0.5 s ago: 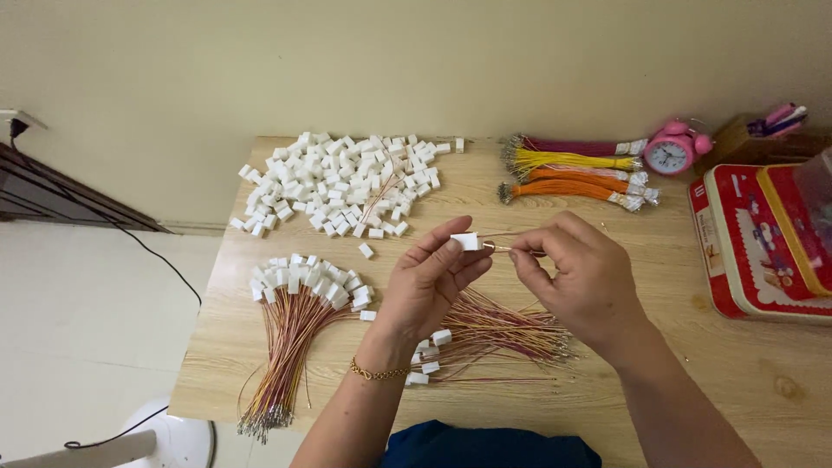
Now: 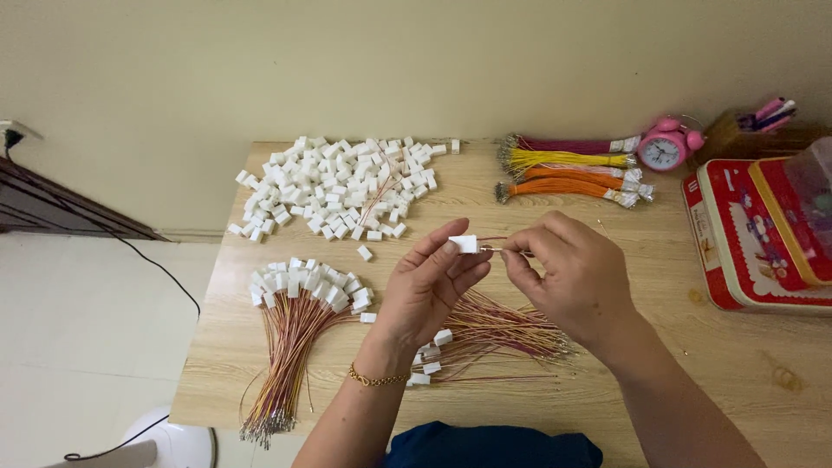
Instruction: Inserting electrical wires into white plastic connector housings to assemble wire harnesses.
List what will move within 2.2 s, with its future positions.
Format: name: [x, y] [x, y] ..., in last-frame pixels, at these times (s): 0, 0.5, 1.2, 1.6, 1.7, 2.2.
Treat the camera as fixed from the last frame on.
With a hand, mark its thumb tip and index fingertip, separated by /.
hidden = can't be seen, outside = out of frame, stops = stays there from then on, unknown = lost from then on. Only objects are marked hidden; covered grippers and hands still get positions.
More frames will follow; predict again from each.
white plastic connector housing: [464, 243] [474, 248] [413, 280] [399, 281] [398, 283] [399, 257]
thin wire with metal terminal: [526, 254] [523, 259] [479, 258] [468, 263] [470, 263] [466, 252]
left hand: [448, 247]/[459, 223] [463, 252]/[468, 230] [426, 292]/[427, 279] [395, 294]/[396, 278] [394, 297]/[395, 277] [397, 267]/[393, 256]
right hand: [511, 248]/[513, 253] [502, 254]/[506, 258] [513, 299]/[510, 302] [550, 299]/[548, 293] [581, 283]/[584, 279] [601, 261]/[604, 263]

